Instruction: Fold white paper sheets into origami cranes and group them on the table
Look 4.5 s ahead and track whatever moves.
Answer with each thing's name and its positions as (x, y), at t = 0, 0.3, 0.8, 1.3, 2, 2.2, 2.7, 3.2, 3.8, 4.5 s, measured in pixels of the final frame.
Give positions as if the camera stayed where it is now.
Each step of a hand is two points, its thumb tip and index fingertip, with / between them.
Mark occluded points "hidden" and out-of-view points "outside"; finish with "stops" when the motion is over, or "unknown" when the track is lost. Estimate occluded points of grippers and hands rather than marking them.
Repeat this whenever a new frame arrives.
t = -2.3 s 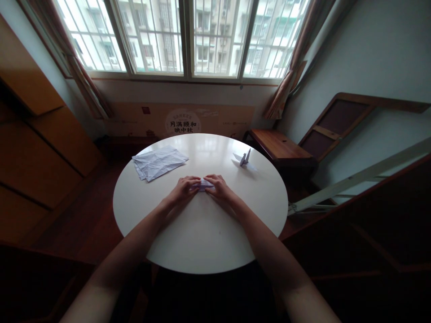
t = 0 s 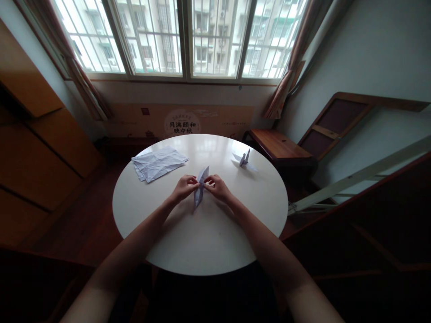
left hand: (202, 184)/(198, 186) (201, 179)/(198, 181) (201, 180)/(199, 179) (201, 178)/(200, 178) (200, 177)/(201, 175) (199, 176)/(202, 178) (202, 180)/(203, 179) (200, 180)/(199, 178) (202, 182)/(198, 182) (202, 181)/(195, 183)
right hand: (203, 185)/(204, 183) (203, 179)/(205, 178) (205, 177)/(212, 172) (205, 177)/(207, 178) (206, 176)/(207, 177) (206, 176)/(207, 176) (206, 176)/(208, 175) (203, 179)/(207, 180) (202, 179)/(209, 179) (199, 181)/(205, 180)

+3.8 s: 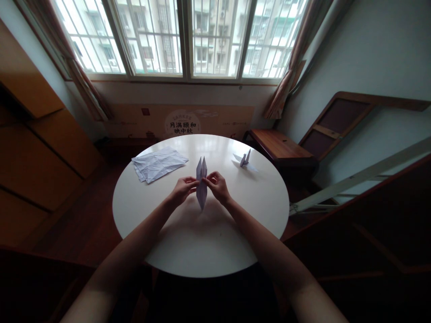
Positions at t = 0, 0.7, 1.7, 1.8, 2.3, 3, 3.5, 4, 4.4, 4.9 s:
white origami crane: (201, 183) (199, 184) (201, 185) (201, 184) (202, 182) (200, 184) (201, 180) (196, 181) (202, 172) (202, 171)
left hand: (202, 182)/(198, 183) (202, 182)/(195, 184) (200, 181)/(196, 176) (200, 183)/(198, 180) (198, 188)/(202, 176) (201, 180)/(197, 175) (202, 179)/(203, 180) (196, 177)/(194, 169) (202, 182)/(201, 174) (202, 179)/(199, 172)
right hand: (202, 180)/(209, 180) (199, 182)/(206, 180) (204, 180)/(209, 177) (204, 181)/(207, 180) (206, 182)/(205, 176) (204, 181)/(210, 172) (203, 179)/(205, 177) (201, 188)/(195, 182) (204, 178)/(202, 180) (202, 179)/(208, 172)

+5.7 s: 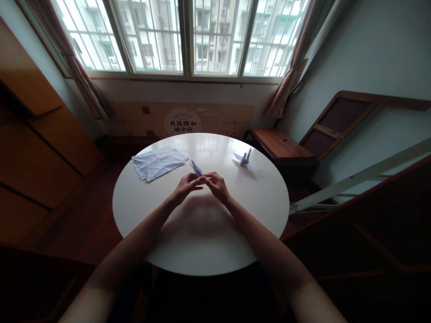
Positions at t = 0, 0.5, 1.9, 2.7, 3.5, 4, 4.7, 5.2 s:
white origami crane: (197, 170) (199, 171) (201, 175) (199, 182) (203, 180) (199, 175) (201, 175) (202, 179)
left hand: (203, 178)/(200, 180) (200, 178)/(200, 179) (199, 179)/(201, 170) (200, 179)/(201, 173) (203, 183)/(202, 173) (201, 180)/(199, 177) (200, 179)/(201, 176) (201, 183)/(201, 174)
right hand: (203, 178)/(201, 178) (203, 177)/(202, 176) (198, 184)/(200, 175) (200, 181)/(201, 183) (206, 177)/(207, 167) (202, 181)/(203, 178) (206, 181)/(203, 182) (204, 180)/(207, 170)

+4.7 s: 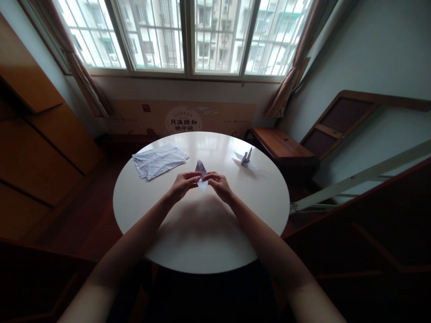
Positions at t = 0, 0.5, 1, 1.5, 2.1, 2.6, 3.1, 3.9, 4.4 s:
white origami crane: (201, 174) (202, 178) (201, 178) (200, 177) (202, 177) (201, 179) (203, 178) (199, 184) (202, 189)
left hand: (200, 178)/(202, 174) (202, 182)/(202, 172) (203, 181)/(200, 176) (204, 180)/(202, 172) (203, 179)/(200, 171) (200, 176)/(201, 177) (203, 180)/(195, 165) (202, 183)/(203, 184) (205, 187)/(207, 182)
right hand: (206, 180)/(204, 180) (204, 179)/(208, 169) (202, 181)/(204, 175) (202, 180)/(200, 172) (205, 177)/(207, 170) (206, 179)/(204, 179) (205, 179)/(210, 169) (210, 176)/(210, 173) (207, 177)/(208, 177)

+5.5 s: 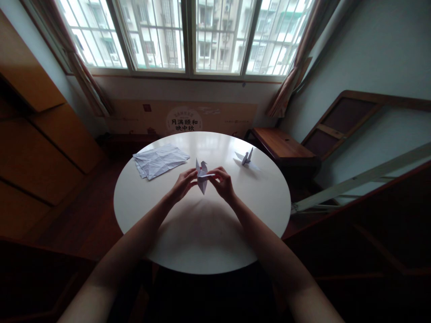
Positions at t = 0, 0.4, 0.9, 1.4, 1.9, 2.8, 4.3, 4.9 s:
white origami crane: (203, 177) (201, 175) (199, 175) (200, 174) (235, 159) stops
creased white paper sheet: (161, 160) (161, 160) (161, 160) (161, 160) (161, 160) (161, 160) (202, 177) (205, 171)
left hand: (200, 173)/(203, 169) (202, 181)/(204, 181) (198, 182)/(198, 183) (197, 181)/(199, 179) (193, 177)/(196, 171) (164, 173)/(165, 169) (186, 179)/(192, 176) (189, 180)/(189, 181)
right hand: (207, 176)/(206, 176) (206, 180)/(205, 177) (206, 179)/(206, 177) (209, 176)/(208, 175) (224, 173)/(233, 159) (220, 176)/(218, 174) unknown

